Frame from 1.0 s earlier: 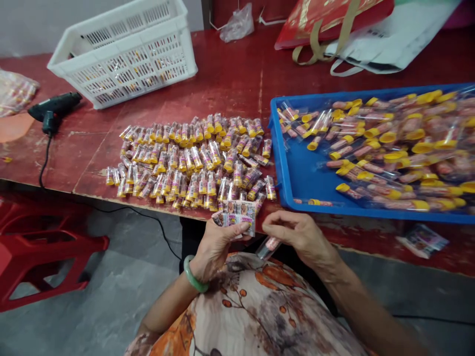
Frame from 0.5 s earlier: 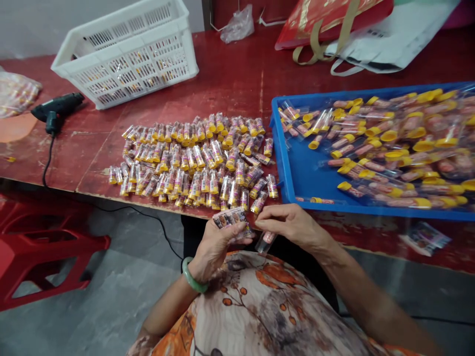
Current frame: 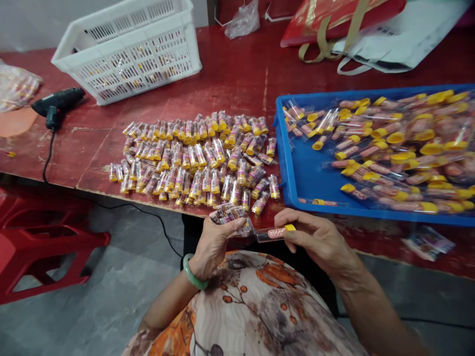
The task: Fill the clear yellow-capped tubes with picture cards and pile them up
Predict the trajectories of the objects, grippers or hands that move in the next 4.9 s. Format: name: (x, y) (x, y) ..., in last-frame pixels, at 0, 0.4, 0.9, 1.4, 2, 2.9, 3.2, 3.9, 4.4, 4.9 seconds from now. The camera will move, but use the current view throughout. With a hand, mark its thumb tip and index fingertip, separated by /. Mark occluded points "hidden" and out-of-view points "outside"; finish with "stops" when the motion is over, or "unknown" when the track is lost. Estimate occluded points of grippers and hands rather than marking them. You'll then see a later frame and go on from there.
stack of picture cards: (231, 219) (231, 218) (233, 217) (228, 217) (226, 217) (236, 225) (234, 224) (235, 221) (222, 224) (102, 190)
clear yellow-capped tube: (275, 233) (285, 228) (290, 231) (272, 235) (252, 229) (252, 225) (251, 225) (251, 221) (239, 219) (104, 183)
left hand: (249, 219)/(240, 211) (249, 223)/(240, 214) (246, 216)/(243, 210) (242, 212)/(238, 209) (243, 218)/(239, 216) (256, 228)/(250, 223) (254, 228)/(250, 223) (253, 225)/(250, 220) (241, 225)/(241, 221) (125, 186)/(125, 189)
right hand: (279, 232)/(277, 228) (292, 229)/(289, 222) (282, 218)/(279, 219) (278, 238)/(279, 233) (253, 245)/(262, 233) (265, 236)/(259, 235) (264, 237)/(256, 235) (263, 237)/(256, 237) (249, 234)/(243, 235) (247, 237)/(247, 234)

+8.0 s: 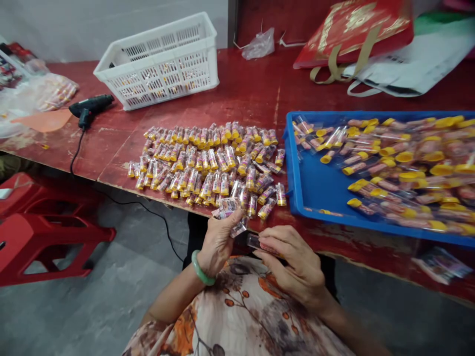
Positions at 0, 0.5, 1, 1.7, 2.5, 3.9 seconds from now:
stack of picture cards: (230, 215) hidden hidden (243, 220) (243, 220) (251, 231)
clear yellow-capped tube: (263, 244) (284, 234) (278, 234) (276, 236) (269, 233) (269, 232)
right hand: (263, 248)/(261, 242) (273, 240)/(272, 230) (271, 240)/(271, 237) (267, 237)/(269, 231) (271, 247)/(272, 232) (280, 247)/(276, 241)

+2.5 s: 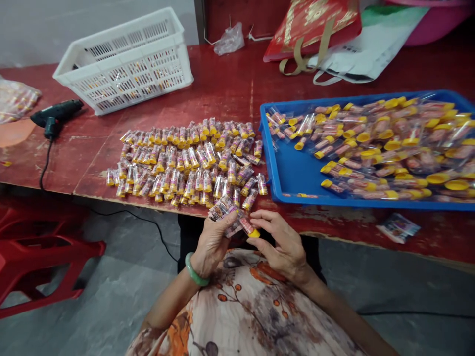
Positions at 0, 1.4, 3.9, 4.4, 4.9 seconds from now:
stack of picture cards: (224, 216) (232, 225) hidden (138, 173) (228, 219)
clear yellow-capped tube: (247, 224) (247, 224) (118, 140) (123, 136) (123, 136)
left hand: (238, 211)/(233, 205) (255, 235)/(250, 224) (123, 131)/(120, 132) (139, 158)/(139, 156) (240, 217)/(240, 214)

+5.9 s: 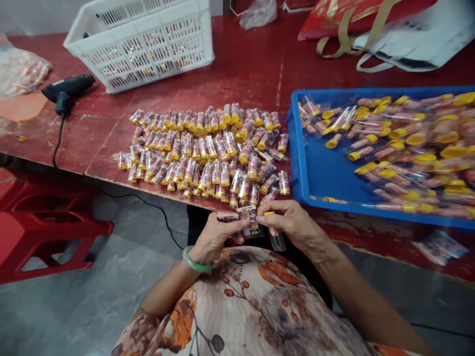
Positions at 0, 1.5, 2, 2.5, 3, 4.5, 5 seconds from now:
stack of picture cards: (241, 221) (228, 230) (232, 235) (227, 229) (237, 237) (240, 243) (229, 240)
clear yellow-capped tube: (275, 230) (277, 246) (278, 246) (254, 234) (259, 229) (259, 232) (249, 230)
left hand: (251, 220)/(250, 226) (239, 215)/(236, 219) (245, 221)/(242, 224) (247, 224)/(244, 225) (264, 246)/(263, 243) (266, 243)/(266, 249) (253, 242)/(256, 246)
right hand: (258, 219)/(260, 222) (273, 252)/(286, 250) (277, 252)/(288, 251) (258, 258)/(262, 249) (265, 244)/(271, 235) (269, 250)/(266, 247) (259, 247)/(254, 240)

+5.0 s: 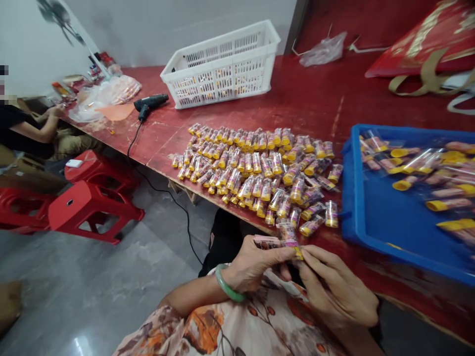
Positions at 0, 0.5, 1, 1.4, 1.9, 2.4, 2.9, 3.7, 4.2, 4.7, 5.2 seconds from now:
stack of picture cards: (268, 243) (248, 209) (231, 181) (305, 234) (298, 236) (292, 238) (285, 232) (278, 235) (279, 238) (283, 245) (285, 250)
clear yellow-capped tube: (291, 240) (203, 141) hidden hidden hidden hidden hidden hidden hidden hidden hidden
clear yellow-capped tube: hidden hidden outside outside (358, 269) (331, 258) (337, 278) (319, 270) (310, 260) (306, 253) (308, 252)
left hand: (297, 249)/(295, 259) (217, 146)/(209, 149) (234, 164)/(243, 164) (324, 235)/(321, 233) (319, 239)/(312, 236) (315, 240)/(310, 238) (303, 228)/(297, 227) (307, 244)/(299, 240) (309, 250)/(301, 242) (306, 247)/(300, 241) (314, 259)/(305, 254)
right hand: (299, 261)/(295, 251) (312, 265)/(307, 263) outside outside (341, 245)/(332, 249) (310, 244)/(314, 239) (329, 278)/(329, 251) (311, 272)/(318, 269) (300, 267)/(308, 258) (319, 277)/(315, 264) (322, 275)/(321, 269)

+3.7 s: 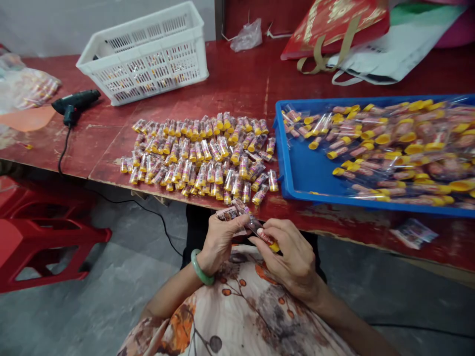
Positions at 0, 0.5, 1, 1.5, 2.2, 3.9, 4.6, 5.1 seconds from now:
stack of picture cards: (230, 216) (231, 218) (236, 223) (238, 226) (240, 228) (162, 137) (228, 196) (239, 206)
clear yellow-capped tube: (263, 234) (256, 229) (253, 223) (254, 221) (256, 222) hidden hidden hidden
clear yellow-capped tube: hidden hidden hidden hidden hidden hidden (365, 166) (263, 229)
left hand: (252, 216)/(247, 214) (253, 221)/(249, 215) (251, 218)/(249, 214) (258, 226)/(254, 224) (261, 229)/(257, 226) (170, 139)/(166, 141) (238, 193)/(234, 188) (256, 208)/(252, 203)
right hand: (259, 237)/(260, 234) (250, 237)/(253, 228) (264, 240)/(258, 230) (267, 237)/(263, 233) (267, 238)/(263, 239) (317, 207)/(311, 209) (365, 153)/(364, 147) (254, 212)/(257, 220)

